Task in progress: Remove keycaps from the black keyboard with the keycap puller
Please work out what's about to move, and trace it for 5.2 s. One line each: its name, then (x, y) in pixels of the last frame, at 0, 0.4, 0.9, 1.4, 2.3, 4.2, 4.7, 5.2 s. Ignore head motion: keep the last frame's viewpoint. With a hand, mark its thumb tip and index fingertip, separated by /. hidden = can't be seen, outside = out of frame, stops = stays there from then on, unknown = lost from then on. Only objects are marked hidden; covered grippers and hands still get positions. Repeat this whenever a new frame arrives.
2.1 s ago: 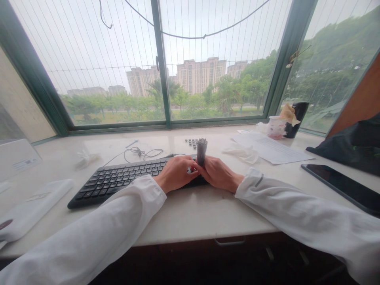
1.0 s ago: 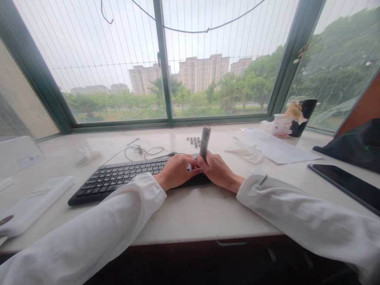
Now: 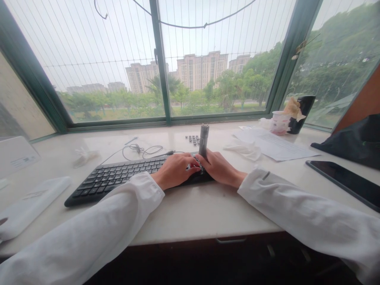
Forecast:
gray keycap puller tool: (203, 142) (201, 147) (201, 150) (216, 149) (216, 167) hidden (193, 136) (194, 133)
left hand: (198, 168)/(197, 168) (198, 169)/(199, 170) (197, 169)/(198, 170) (195, 160)/(193, 163) (197, 161)/(193, 168) (178, 148)/(175, 151) stops
right hand: (197, 156)/(198, 158) (195, 160)/(197, 160) (194, 162)/(196, 163) (207, 146)/(207, 147) (200, 166)/(204, 158) unknown

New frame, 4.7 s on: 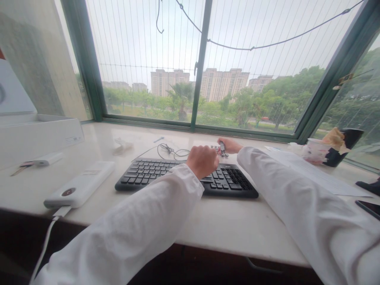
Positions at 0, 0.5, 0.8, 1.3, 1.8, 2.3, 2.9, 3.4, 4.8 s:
gray keycap puller tool: (222, 146) (224, 144) (223, 146) (223, 147) (221, 146) (222, 147) (221, 147) (221, 147) (258, 158)
left hand: (217, 156)/(211, 159) (217, 156)/(210, 159) (217, 156)/(211, 159) (217, 156)/(210, 160) (217, 157)/(211, 159) (217, 157)/(210, 160) (217, 157)/(211, 160) (218, 157)/(211, 159) (241, 187)/(236, 185)
right hand: (219, 153)/(219, 146) (219, 146)/(221, 143) (217, 147)/(220, 145) (219, 152)/(220, 146) (219, 151)/(218, 145) (220, 152)/(219, 146) (220, 152)/(218, 146) (219, 151)/(218, 145) (245, 167)/(253, 179)

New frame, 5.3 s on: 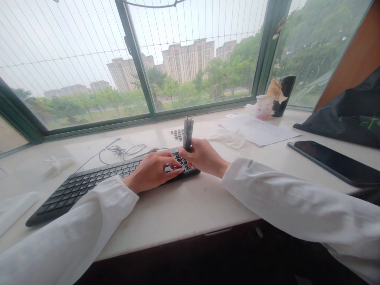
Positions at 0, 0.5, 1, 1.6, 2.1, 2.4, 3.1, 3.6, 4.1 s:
gray keycap puller tool: (187, 136) (184, 138) (185, 139) (184, 138) (181, 148) (180, 157) (183, 160) (182, 170) (186, 152)
left hand: (181, 170)/(181, 169) (181, 170)/(181, 169) (181, 170)/(181, 169) (178, 170)/(179, 169) (179, 171)/(176, 171) (177, 173)/(175, 172) (177, 184)/(179, 171) (179, 179)/(178, 178) (179, 179)/(183, 177)
right hand: (182, 151)/(189, 160) (176, 151)/(184, 159) (175, 151)/(182, 161) (179, 153)/(182, 167) (175, 161)/(178, 164) (173, 166)/(177, 166) (174, 171)/(177, 172) (171, 175)/(178, 175) (173, 164)/(181, 168)

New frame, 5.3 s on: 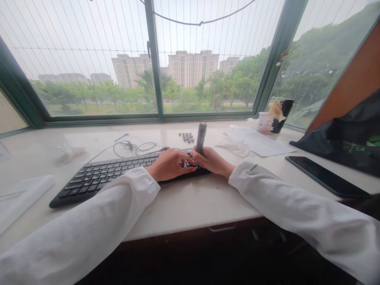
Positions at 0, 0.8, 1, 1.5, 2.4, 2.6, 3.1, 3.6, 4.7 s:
gray keycap puller tool: (200, 139) (194, 152) (194, 151) (196, 150) (199, 141) (198, 141) (198, 145) (201, 143) (199, 139)
right hand: (192, 153)/(198, 161) (188, 162)/(189, 162) (188, 160)/(189, 161) (188, 159)/(191, 164) (194, 152)/(197, 161) (193, 153)/(197, 163) (190, 156)/(190, 159) (192, 155)/(195, 162) (192, 153)/(199, 165)

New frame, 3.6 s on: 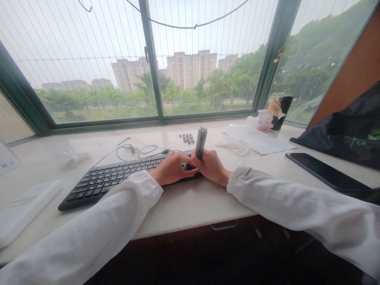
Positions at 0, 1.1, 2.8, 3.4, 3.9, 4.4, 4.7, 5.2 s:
gray keycap puller tool: (200, 144) (198, 140) hidden (215, 169) (222, 139) (217, 144) (219, 141) (210, 144)

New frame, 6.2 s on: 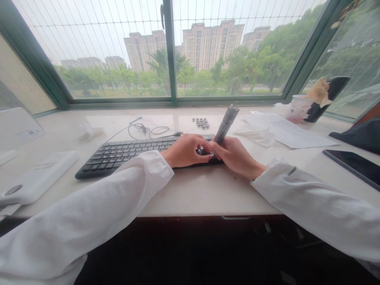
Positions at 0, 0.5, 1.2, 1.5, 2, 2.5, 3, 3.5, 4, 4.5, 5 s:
gray keycap puller tool: (225, 127) (215, 131) (237, 124) (249, 119) (250, 117) (245, 119) (248, 116) (241, 124) (246, 117) (239, 121) (241, 119)
black keycap: hidden hidden hidden (207, 143) (209, 141) (208, 137) (206, 137) (208, 134) (206, 136) (207, 135) (208, 132)
left hand: (210, 156)/(209, 155) (211, 157)/(208, 156) (212, 152)/(211, 152) (212, 146)/(211, 145) (209, 148)/(211, 143) (208, 145)/(208, 144) (209, 141)/(211, 137) (208, 139)/(208, 135) (207, 139)/(210, 137) (208, 137)/(210, 139) (208, 133)/(209, 132)
right hand: (210, 143)/(218, 155) (206, 145)/(206, 149) (214, 136)/(217, 145) (219, 128)/(223, 138) (220, 124)/(227, 138) (221, 122)/(223, 131) (221, 122)/(228, 137) (223, 119)/(226, 129) (221, 122)/(226, 135) (217, 121)/(216, 136) (215, 123)/(215, 139)

